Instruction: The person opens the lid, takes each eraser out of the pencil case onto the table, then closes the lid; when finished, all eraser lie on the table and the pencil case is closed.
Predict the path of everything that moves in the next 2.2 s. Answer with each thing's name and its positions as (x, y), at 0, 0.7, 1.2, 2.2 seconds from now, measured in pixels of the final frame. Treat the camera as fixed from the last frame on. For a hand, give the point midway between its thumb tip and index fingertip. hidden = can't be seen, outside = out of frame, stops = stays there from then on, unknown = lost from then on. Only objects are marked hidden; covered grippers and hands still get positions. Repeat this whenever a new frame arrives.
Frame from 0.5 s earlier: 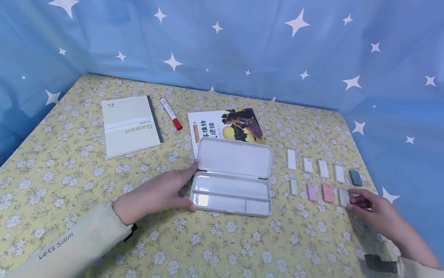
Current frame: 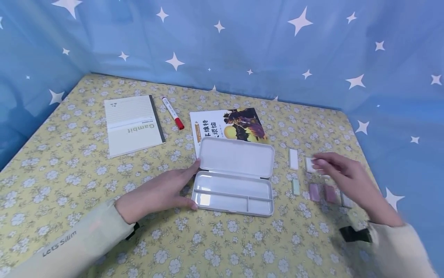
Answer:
white plastic pencil case: (234, 179) (234, 179) (233, 183) (233, 192)
right hand: (323, 160) (278, 147) (279, 164) (261, 195)

